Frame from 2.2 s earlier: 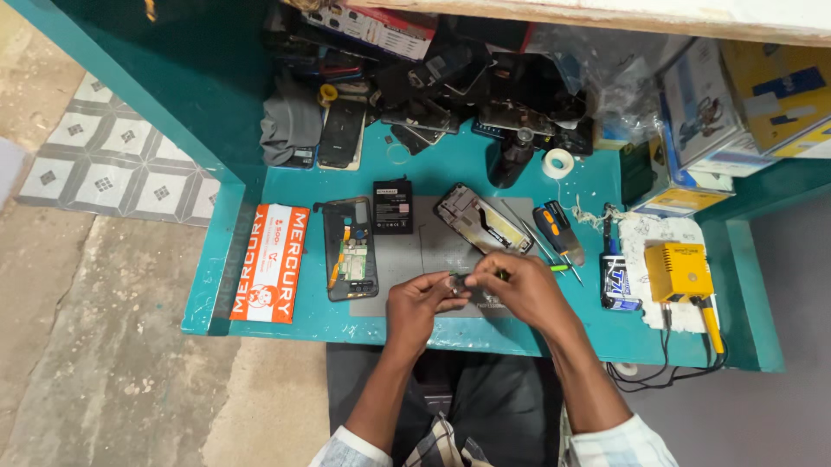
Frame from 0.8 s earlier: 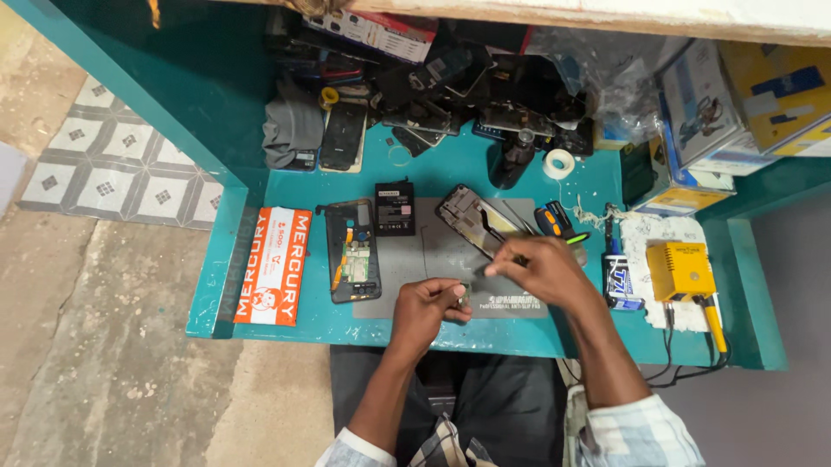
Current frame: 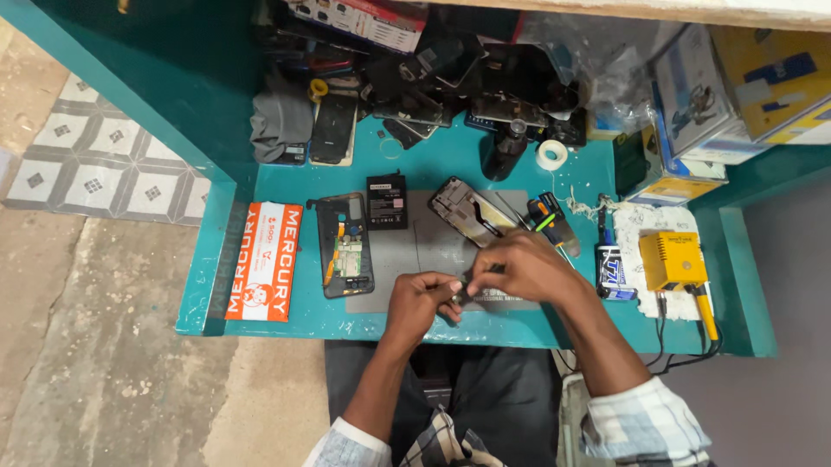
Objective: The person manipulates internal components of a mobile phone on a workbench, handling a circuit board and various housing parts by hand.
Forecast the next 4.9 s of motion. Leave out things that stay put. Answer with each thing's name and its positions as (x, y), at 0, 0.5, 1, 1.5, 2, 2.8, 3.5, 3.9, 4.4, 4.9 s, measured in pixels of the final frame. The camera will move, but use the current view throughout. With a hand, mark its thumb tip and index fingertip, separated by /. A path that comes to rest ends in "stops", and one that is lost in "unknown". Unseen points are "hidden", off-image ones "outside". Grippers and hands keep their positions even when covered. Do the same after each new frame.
small green circuit board: (457, 293) (458, 294) (457, 293) (458, 289) (458, 286) (453, 273) (448, 267) (447, 266) (458, 282) (463, 287)
black and green toothbrush: (509, 258) (521, 246) (514, 255) (527, 256) (515, 280) (502, 288) (486, 289) (485, 284) (522, 278) (528, 273)
left hand: (457, 282)/(462, 286) (458, 286)/(462, 287) (458, 284)/(463, 285) (458, 282)/(461, 282) (456, 279)/(462, 280) (451, 271)/(452, 265) (443, 265)/(447, 260) (439, 264)/(444, 258) (454, 274)/(459, 273) (457, 274)/(463, 275)
right hand: (476, 288)/(485, 279) (477, 279)/(490, 266) (473, 288)/(487, 275) (481, 272)/(492, 264) (467, 270)/(481, 273) (482, 266)/(488, 275) (463, 272)/(472, 289) (462, 270)/(472, 289) (472, 280)/(485, 278) (483, 285)/(486, 279)

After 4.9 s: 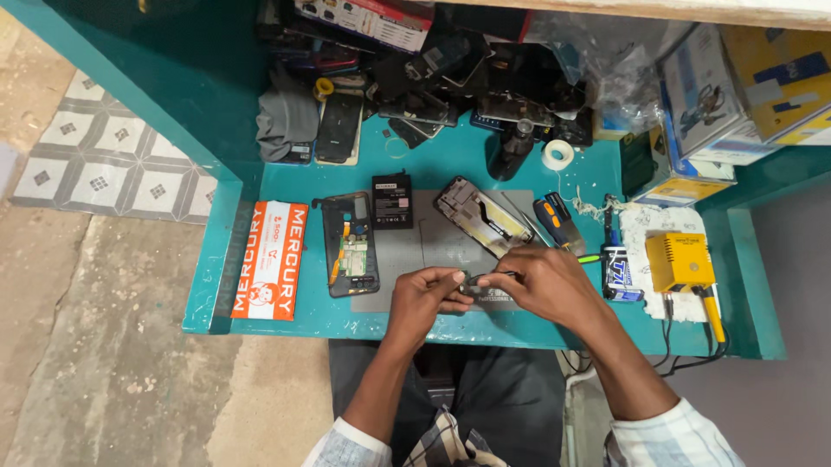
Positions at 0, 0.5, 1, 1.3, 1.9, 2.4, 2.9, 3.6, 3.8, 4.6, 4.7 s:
small green circuit board: (465, 285) (466, 283) (464, 283) (465, 283) (462, 279) (460, 270) (456, 265) stops
black and green toothbrush: (531, 272) (518, 268) (524, 255) (522, 263) (511, 282) (514, 286) (511, 294) (507, 281) (508, 287) (494, 283) (497, 275)
left hand: (459, 273)/(465, 274) (463, 280)/(466, 275) (460, 279)/(464, 275) (460, 280)/(464, 277) (458, 283)/(464, 270) (452, 278)/(458, 261) stops
right hand: (486, 284)/(489, 278) (477, 291)/(493, 281) (482, 272)/(499, 265) (484, 273)/(498, 267) (478, 289)/(476, 279) (480, 295)/(474, 270) (483, 284)/(483, 271) (479, 264)/(481, 262) (482, 269)/(480, 268) (468, 268)/(465, 264) (465, 267)/(468, 265)

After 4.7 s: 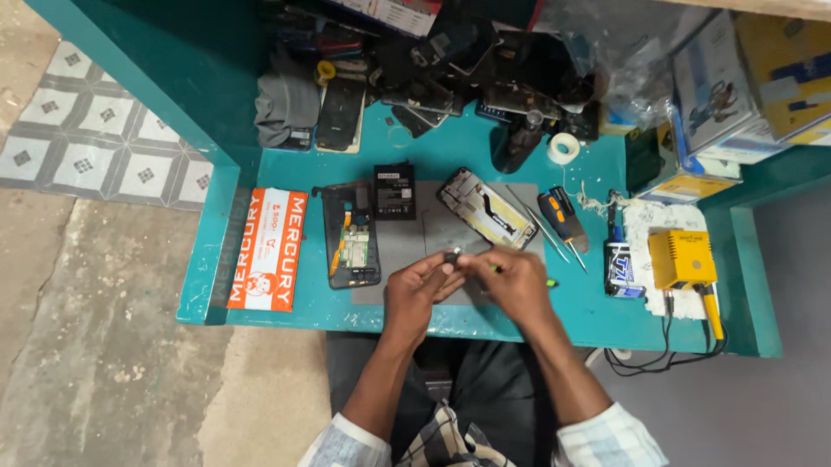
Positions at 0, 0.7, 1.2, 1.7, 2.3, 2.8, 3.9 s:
black and green toothbrush: (500, 270) (499, 273) (499, 273) (502, 273) (514, 279) (518, 262) (533, 248)
right hand: (468, 262)/(470, 259) (466, 260)/(470, 260) (468, 258)/(469, 258) (469, 258)/(473, 257) (480, 270)/(483, 267) (481, 268)/(487, 265) (504, 242)/(508, 248)

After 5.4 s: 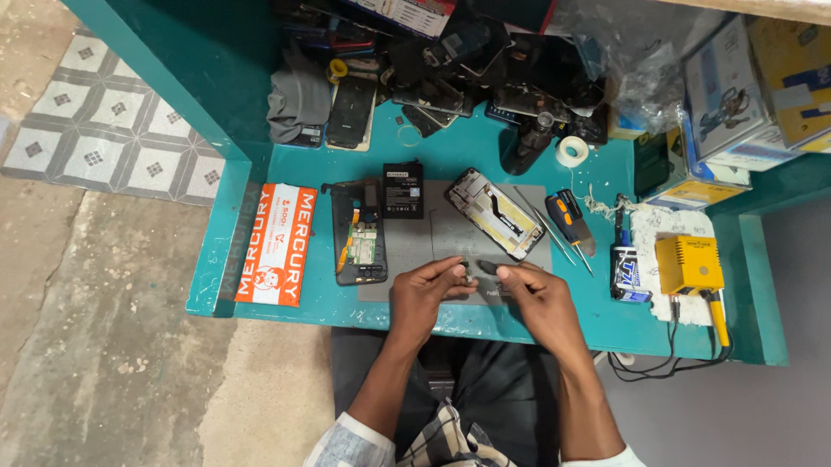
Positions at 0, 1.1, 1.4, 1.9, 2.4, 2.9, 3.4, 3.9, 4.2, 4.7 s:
small green circuit board: (466, 271) (453, 281) (451, 284) (445, 284) (452, 284) (464, 290) (464, 294) (461, 288) stops
black and green toothbrush: (523, 284) (515, 284) (511, 286) (499, 276) (512, 271) (511, 289) (512, 308) (522, 293) (522, 298) (526, 291)
left hand: (460, 269)/(463, 258) (442, 275)/(450, 281) (439, 275)/(449, 280) (439, 274)/(445, 273) (445, 277)/(452, 267) (457, 284)/(472, 279) (460, 286)/(465, 279) (456, 278)/(462, 270) stops
right hand: (501, 274)/(496, 273) (488, 277)/(487, 275) (479, 282)/(483, 280) (468, 277)/(472, 273) (483, 274)/(482, 257) (494, 297)/(480, 278) (482, 302)/(477, 287) (511, 275)/(500, 260) (499, 282)/(493, 274) (491, 282)/(500, 275)

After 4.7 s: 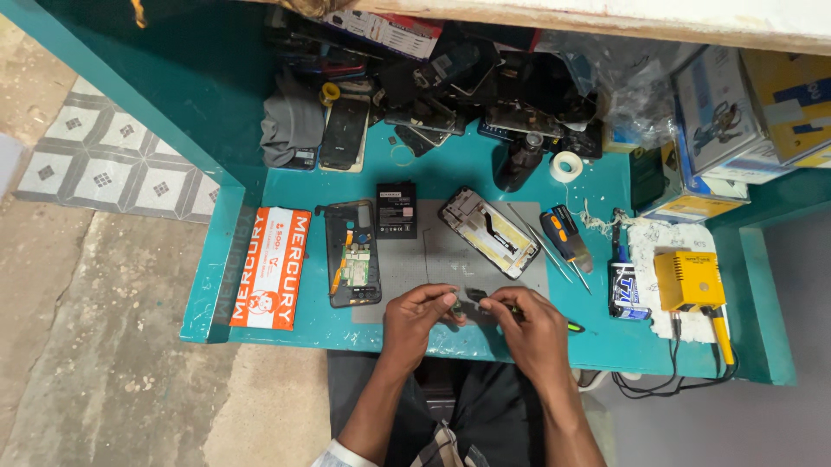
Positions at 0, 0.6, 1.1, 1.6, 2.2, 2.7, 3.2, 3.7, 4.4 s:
black and green toothbrush: (522, 313) (520, 315) (528, 309) (528, 313) (528, 320) (530, 313) (537, 294) (548, 293) (525, 299)
right hand: (486, 303)/(495, 296) (482, 312)/(490, 304) (488, 303)/(498, 300) (495, 302)/(506, 300) (493, 307)/(504, 306) (479, 322)/(486, 318) (492, 316)/(499, 309) (501, 296)/(505, 292) (486, 292)/(486, 290)

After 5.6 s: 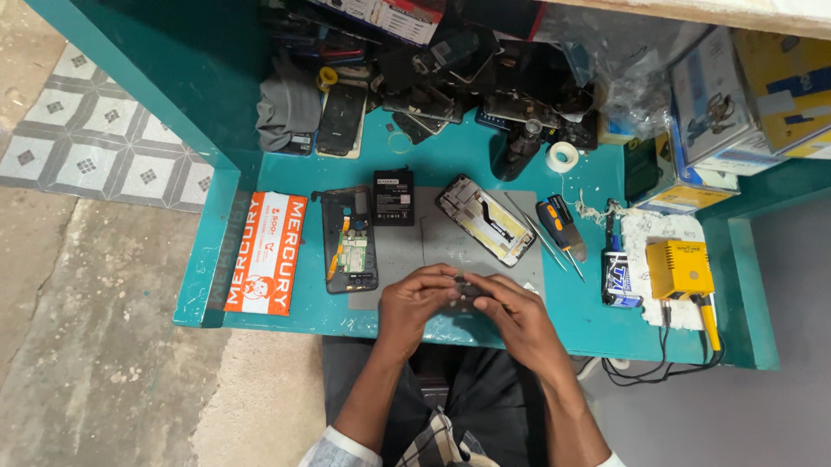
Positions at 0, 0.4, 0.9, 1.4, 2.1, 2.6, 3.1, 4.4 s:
small green circuit board: (460, 283) (454, 282) (439, 279) stops
black and green toothbrush: (505, 301) (519, 299) (487, 307) (488, 310) (491, 311) (504, 311) (500, 306) (493, 302)
left hand: (454, 292)/(453, 281) (444, 287)/(443, 273) (437, 284)/(430, 272) stops
right hand: (475, 302)/(465, 276) (493, 292)/(487, 277) (461, 294)/(459, 306) (463, 296)/(463, 309) (466, 296)/(467, 309) (476, 297)/(479, 308) (475, 294)/(476, 306) (472, 291)/(472, 293)

